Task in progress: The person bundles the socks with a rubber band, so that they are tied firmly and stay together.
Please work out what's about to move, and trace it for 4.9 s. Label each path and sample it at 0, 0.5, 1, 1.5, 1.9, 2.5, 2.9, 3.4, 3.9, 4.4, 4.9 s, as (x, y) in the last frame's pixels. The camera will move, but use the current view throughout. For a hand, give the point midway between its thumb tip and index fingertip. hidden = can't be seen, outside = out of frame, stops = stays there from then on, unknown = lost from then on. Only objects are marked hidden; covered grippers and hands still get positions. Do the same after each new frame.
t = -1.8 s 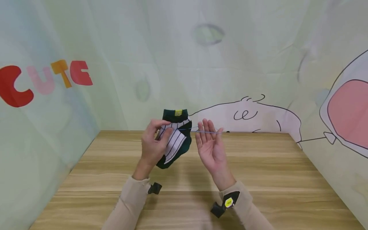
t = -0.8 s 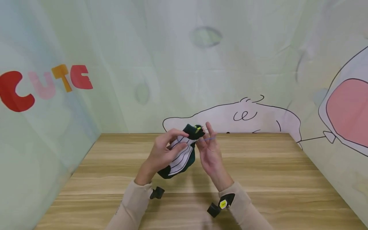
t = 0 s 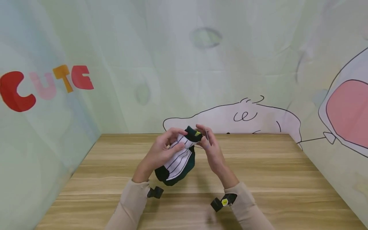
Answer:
bundle of striped and dark green socks: (179, 159) (179, 162) (178, 163) (178, 165) (177, 167) (177, 167) (178, 167) (178, 166) (178, 166) (178, 164) (176, 162)
thin blue rubber band: (206, 135) (202, 137) (199, 140) (196, 144) (191, 151) (188, 154) stops
left hand: (179, 139) (183, 144) (185, 148) (186, 149) (187, 152) (181, 155) (181, 156) (179, 153) (178, 152) stops
right hand: (193, 131) (187, 134) (184, 137) (181, 143) (178, 151) (176, 154) (178, 153) (180, 151) (184, 148) stops

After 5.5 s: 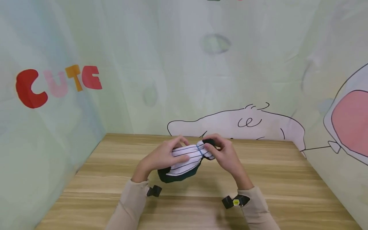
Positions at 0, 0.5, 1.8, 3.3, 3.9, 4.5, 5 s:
bundle of striped and dark green socks: (187, 160) (194, 158) (195, 159) (196, 168) (196, 172) stops
thin blue rubber band: (201, 151) (212, 145) (214, 154) (214, 165) (214, 168) (213, 170) (213, 171)
left hand: (183, 151) (179, 152) (176, 147) (179, 156) (179, 158) (178, 161) (178, 168)
right hand: (197, 141) (209, 136) (210, 142) (210, 158) (210, 161) (208, 165) (208, 165)

